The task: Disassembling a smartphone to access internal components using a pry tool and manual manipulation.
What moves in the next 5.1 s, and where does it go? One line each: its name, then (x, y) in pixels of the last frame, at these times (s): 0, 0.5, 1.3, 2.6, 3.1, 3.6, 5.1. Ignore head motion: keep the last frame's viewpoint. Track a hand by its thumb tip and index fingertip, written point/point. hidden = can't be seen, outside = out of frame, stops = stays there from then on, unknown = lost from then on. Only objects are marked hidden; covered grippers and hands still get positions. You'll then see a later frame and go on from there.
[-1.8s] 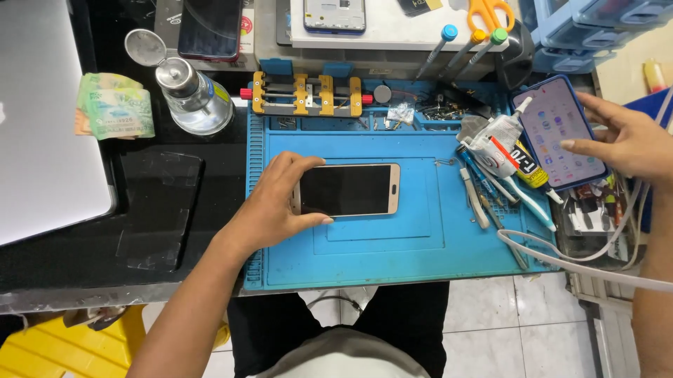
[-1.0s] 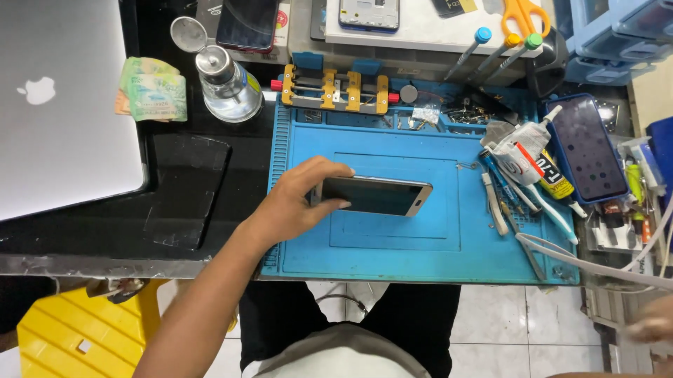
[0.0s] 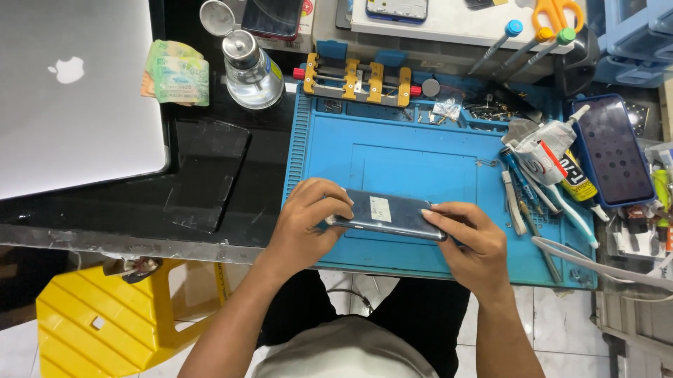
gold and blue Samsung smartphone: (385, 215) (379, 218) (395, 194) (394, 199) (394, 190) (400, 210) (400, 212)
left hand: (350, 218)/(351, 218) (330, 227)/(357, 205) (370, 198)/(364, 181) (369, 203)/(364, 188) (359, 193)/(361, 175) (365, 212)/(370, 202) (355, 211)/(359, 199)
right hand: (436, 226)/(429, 214) (539, 346)/(530, 303) (593, 205)/(647, 161) (672, 208)/(646, 179) (654, 337)/(643, 306) (427, 236)/(455, 205) (442, 243)/(455, 211)

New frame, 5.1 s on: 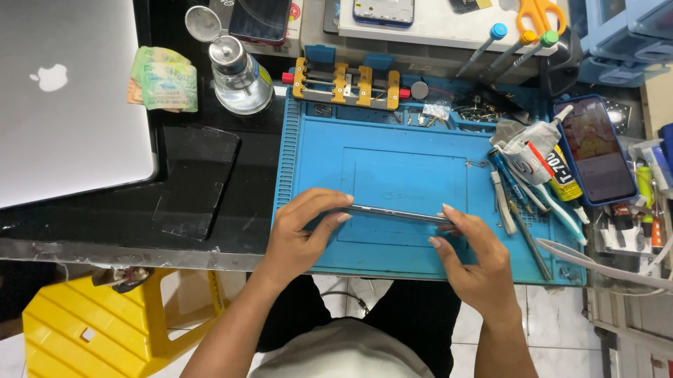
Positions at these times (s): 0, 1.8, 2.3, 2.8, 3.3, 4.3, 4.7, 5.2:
smartphone in blue case: (596, 150) (596, 150) (596, 150) (601, 145) (619, 103) (595, 88) stops

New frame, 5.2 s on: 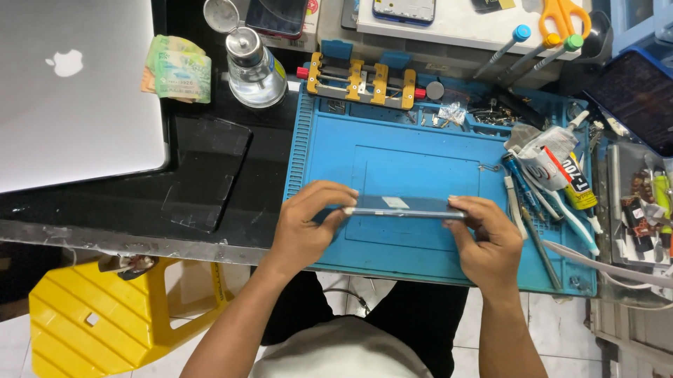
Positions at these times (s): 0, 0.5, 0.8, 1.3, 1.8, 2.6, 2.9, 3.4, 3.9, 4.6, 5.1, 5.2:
gold and blue Samsung smartphone: (405, 208) (394, 204) (405, 209) (386, 194) (373, 196) (371, 200) (387, 206) (371, 197) (363, 169) (365, 171) (371, 178) (372, 178)
SIM ejector pin with white strip: (513, 202) (513, 202) (513, 202) (513, 202) (513, 202) (513, 202) (513, 202) (513, 202) (513, 202) (491, 178) (436, 179) (437, 198)
left hand: (351, 208)/(357, 201) (338, 209)/(343, 217) (356, 206)/(354, 186) (331, 176)/(340, 142) (319, 176)/(337, 156) (320, 180)/(343, 162) (339, 189)/(346, 165) (366, 186)/(329, 144) (380, 148)/(358, 99) (378, 156)/(358, 109) (381, 163)/(364, 114) (381, 164)/(364, 114)
right hand: (449, 214)/(452, 204) (447, 216)/(446, 215) (452, 217)/(459, 211) (421, 237)/(432, 230) (407, 241)/(432, 201) (411, 246)/(421, 217) (429, 237)/(438, 217) (408, 244)/(415, 219) (492, 183)/(492, 172) (492, 177)/(501, 178) (434, 170)/(435, 160) (432, 160)/(429, 158)

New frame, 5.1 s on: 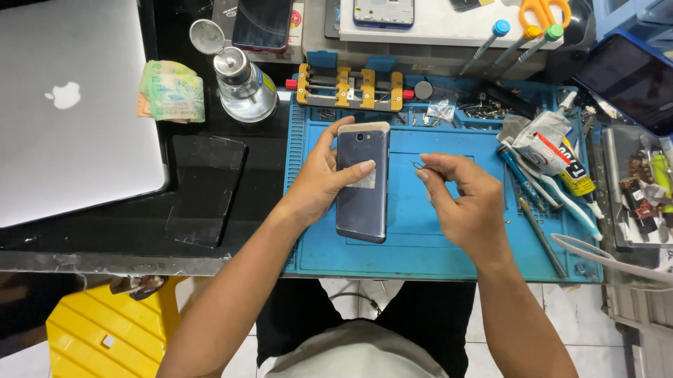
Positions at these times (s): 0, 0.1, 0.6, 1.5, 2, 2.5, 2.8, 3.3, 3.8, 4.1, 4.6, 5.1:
gold and blue Samsung smartphone: (363, 183) (364, 182) (362, 181) (361, 176) (360, 174) stops
SIM ejector pin with white strip: (424, 178) (427, 198) (405, 179) (397, 185) (395, 181) (417, 193) (417, 193) (417, 194) (416, 194) (413, 194) (425, 187) (437, 159)
left hand: (371, 167)/(351, 120) (371, 168)/(351, 120) (369, 165)/(350, 119) (370, 162)/(344, 116) (369, 158)/(342, 117) (369, 155)/(340, 114) (369, 155)/(339, 113) (368, 154)/(338, 114) stops
right hand: (422, 170)/(422, 160) (419, 160)/(416, 158) (407, 171)/(398, 171) (400, 180)/(395, 181) (400, 179)/(396, 179) (403, 203)/(400, 202) (403, 204)/(400, 205) (402, 205)/(399, 205) (399, 204)/(396, 204) (397, 206)/(394, 205) (439, 160)/(436, 151) (398, 190)/(391, 187)

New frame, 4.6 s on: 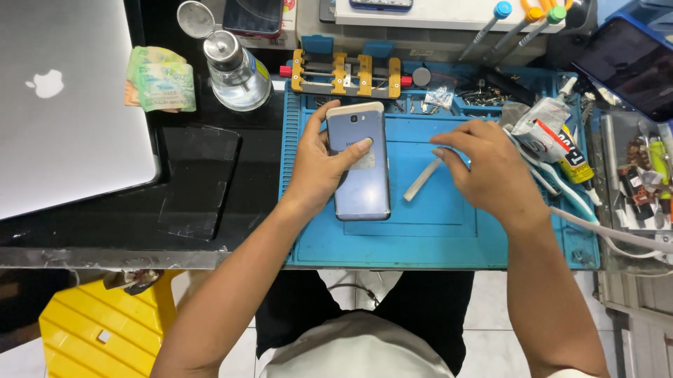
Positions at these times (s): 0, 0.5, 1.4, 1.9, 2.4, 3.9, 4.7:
SIM ejector pin with white strip: (424, 177) (423, 195) stops
SIM and memory card tray: hidden hidden hidden hidden (404, 184) (402, 172) (402, 158)
right hand: (439, 150)/(436, 140) (397, 180)/(389, 178) (397, 176)/(395, 179) (400, 173)/(397, 177) (402, 180)/(395, 177) (409, 177)/(402, 173) (410, 160)/(405, 156)

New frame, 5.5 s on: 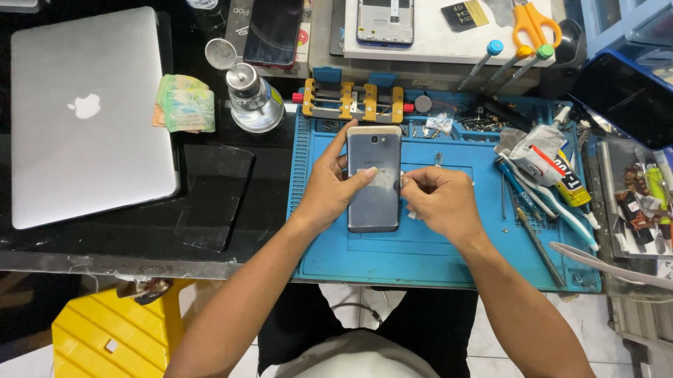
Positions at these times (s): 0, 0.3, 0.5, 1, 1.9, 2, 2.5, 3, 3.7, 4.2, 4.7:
gold and blue Samsung smartphone: (374, 178) (373, 178) (372, 177) (368, 176) (376, 187) (377, 187) (369, 190) (368, 208) (380, 166) (390, 163) (394, 165)
left hand: (373, 170)/(354, 118) (371, 170)/(351, 119) (370, 170)/(350, 119) (368, 167)/(346, 118) (378, 179)/(364, 126) (378, 180)/(365, 127) (368, 170)/(367, 136) (370, 175)/(395, 167) (343, 146)/(354, 137) (330, 149)/(358, 135) (337, 156)/(361, 134)
right hand: (404, 181)/(401, 181) (408, 180)/(405, 179) (404, 179)/(402, 176) (431, 149)/(431, 147) (416, 166)/(408, 162) (415, 167)/(408, 164) (412, 176)/(405, 168) (403, 193)/(405, 174) (427, 166)/(423, 155) (435, 158)/(428, 150) (439, 156)/(432, 147)

